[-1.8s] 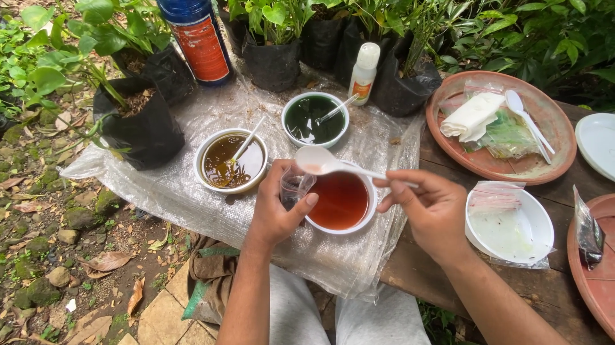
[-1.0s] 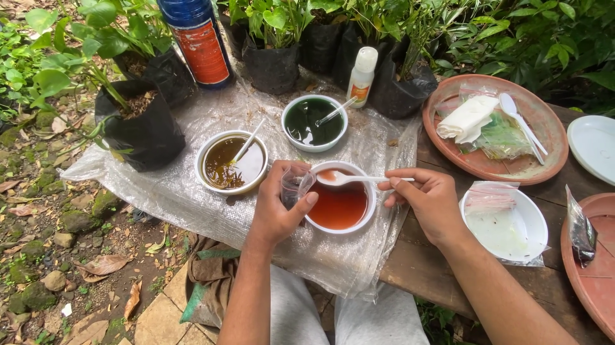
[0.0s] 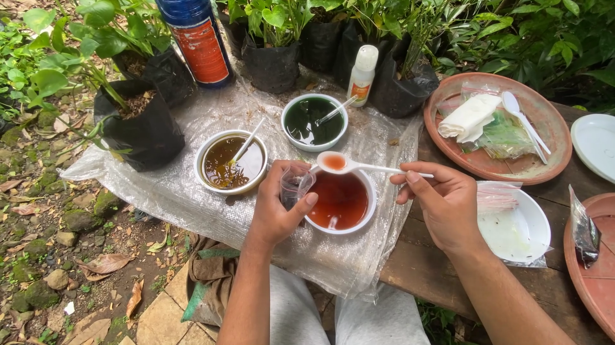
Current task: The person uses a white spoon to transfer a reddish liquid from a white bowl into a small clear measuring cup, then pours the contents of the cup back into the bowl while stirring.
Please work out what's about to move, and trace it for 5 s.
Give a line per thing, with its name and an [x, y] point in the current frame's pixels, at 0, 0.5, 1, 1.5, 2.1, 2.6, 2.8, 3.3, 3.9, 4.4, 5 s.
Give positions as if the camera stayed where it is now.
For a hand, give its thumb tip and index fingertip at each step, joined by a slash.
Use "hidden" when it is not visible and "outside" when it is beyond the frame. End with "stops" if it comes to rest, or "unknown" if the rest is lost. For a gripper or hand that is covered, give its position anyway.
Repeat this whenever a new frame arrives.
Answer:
white plastic spoon: [365, 167] [347, 171] [337, 179] [362, 169] [360, 177] [361, 175] [362, 172] [355, 166] [338, 175] [335, 177] [362, 178]
right hand: [406, 173]/[402, 164] [387, 188]/[382, 173] [377, 200]/[372, 185] [404, 175]/[396, 164] [394, 177]/[387, 167] [395, 176]/[389, 167] [399, 174]/[392, 165] [398, 177]/[391, 165] [379, 200]/[374, 183] [382, 200]/[375, 184] [401, 174]/[392, 169]

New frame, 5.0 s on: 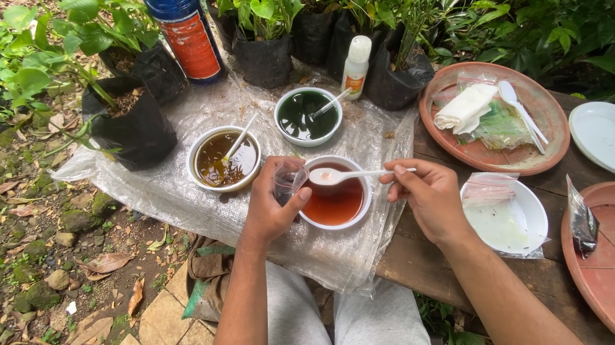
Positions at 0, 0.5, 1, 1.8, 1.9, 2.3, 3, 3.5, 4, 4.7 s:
white plastic spoon: [357, 173] [356, 172] [354, 172] [337, 168] [332, 169] [338, 167] [353, 173] [353, 172] [355, 164] [334, 171]
right hand: [396, 168]/[387, 163] [390, 170]/[383, 164] [389, 170]/[381, 165] [380, 187]/[371, 174] [377, 191]/[367, 176] [386, 184]/[375, 169] [388, 169]/[379, 164] [388, 170]/[378, 164] [395, 165]/[385, 159] [378, 190]/[367, 175]

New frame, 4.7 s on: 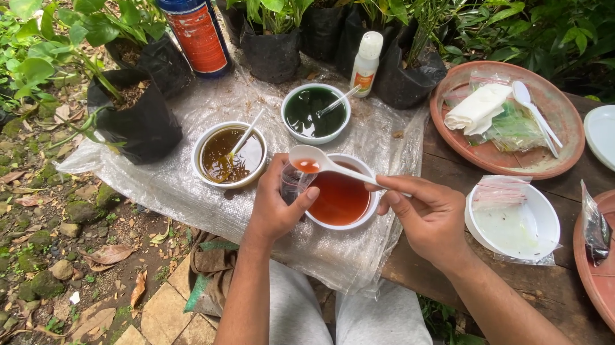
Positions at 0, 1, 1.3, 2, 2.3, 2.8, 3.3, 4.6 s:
white plastic spoon: [343, 171] [369, 168] [364, 172] [362, 172] [363, 169] [361, 160] [342, 171] [351, 183]
small clear zip bag: [297, 182] [296, 182] [296, 182] [296, 182] [295, 181] [295, 181] [295, 182] [165, 295]
left hand: [317, 189]/[307, 167] [317, 188]/[305, 169] [318, 189]/[306, 170] [319, 189]/[306, 170] [317, 188]/[305, 169] [319, 189]/[305, 170] [316, 190]/[307, 166] [84, 294]/[177, 233]
right hand: [388, 191]/[377, 175] [416, 162]/[402, 159] [404, 164]/[393, 163] [399, 167]/[389, 165] [403, 166]/[391, 163] [412, 166]/[398, 159] [391, 190]/[379, 175] [396, 177]/[382, 174]

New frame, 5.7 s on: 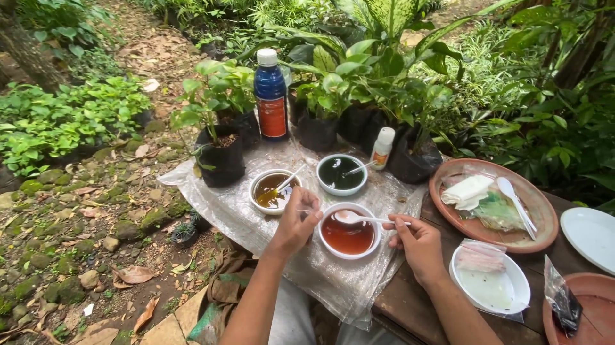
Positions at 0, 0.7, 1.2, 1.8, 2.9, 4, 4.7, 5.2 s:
white plastic spoon: [367, 219] [371, 208] [348, 198] [361, 198] [364, 197] [368, 203] [365, 207] [361, 195]
left hand: [320, 212]/[314, 206] [334, 219]/[323, 210] stops
right hand: [397, 219]/[388, 215] [405, 215]/[397, 211] [385, 226]/[379, 213] [402, 221]/[394, 212] [402, 213]/[394, 210] [406, 216]/[396, 214] [398, 219]/[390, 216] [401, 213]/[392, 208]

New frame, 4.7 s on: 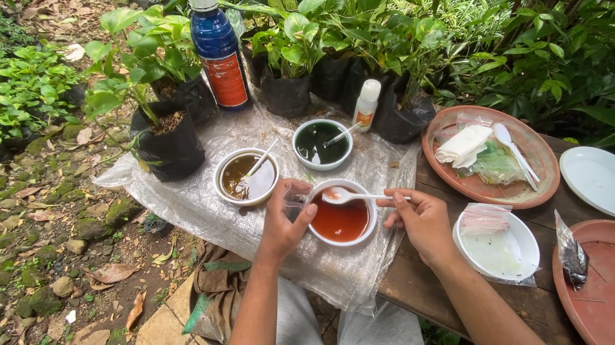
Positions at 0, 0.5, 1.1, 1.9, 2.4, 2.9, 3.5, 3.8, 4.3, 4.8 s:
white plastic spoon: [361, 196] [358, 186] [333, 197] [361, 212] [339, 310] stops
small clear zip bag: [296, 203] [299, 203] [299, 203] [275, 226] [318, 254] [335, 245] [341, 242] [335, 240] [287, 221] [278, 229]
left hand: [316, 206]/[308, 193] [320, 206]/[310, 193] [318, 208]/[313, 190] [254, 208]/[267, 197] [292, 229]/[303, 223] [315, 213]/[311, 221] [311, 223]/[319, 227] [293, 192]/[312, 206] [312, 241]/[277, 191] [292, 218]/[273, 219]
right hand: [395, 193]/[385, 190] [400, 189]/[389, 183] [377, 223]/[369, 206] [389, 203]/[384, 200] [342, 246]/[381, 186] [338, 248]/[337, 243] [388, 214]/[373, 225] [373, 224]/[368, 233] [296, 218]/[295, 230] [299, 232]/[297, 210]

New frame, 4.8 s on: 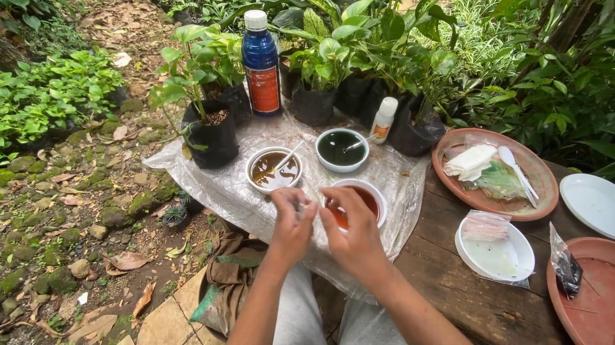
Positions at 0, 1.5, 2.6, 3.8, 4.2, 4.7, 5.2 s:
white plastic spoon: [360, 236] [360, 236] [385, 196] [366, 180] [361, 185] [359, 183] [377, 193]
small clear zip bag: [304, 208] [307, 221] [315, 216] [323, 204] [320, 203] [319, 204] [317, 198]
left hand: [315, 201]/[299, 202] [317, 211]/[308, 216] [338, 214]/[315, 203] [349, 211]/[325, 195] [348, 207]/[327, 191] [344, 204]/[326, 191] [340, 194]/[324, 188]
right hand: [322, 209]/[322, 192] [359, 240]/[374, 227] [404, 215]/[405, 214] [396, 202]/[396, 204] [388, 209]/[389, 209] [391, 206]/[394, 207] [410, 209]/[412, 215]

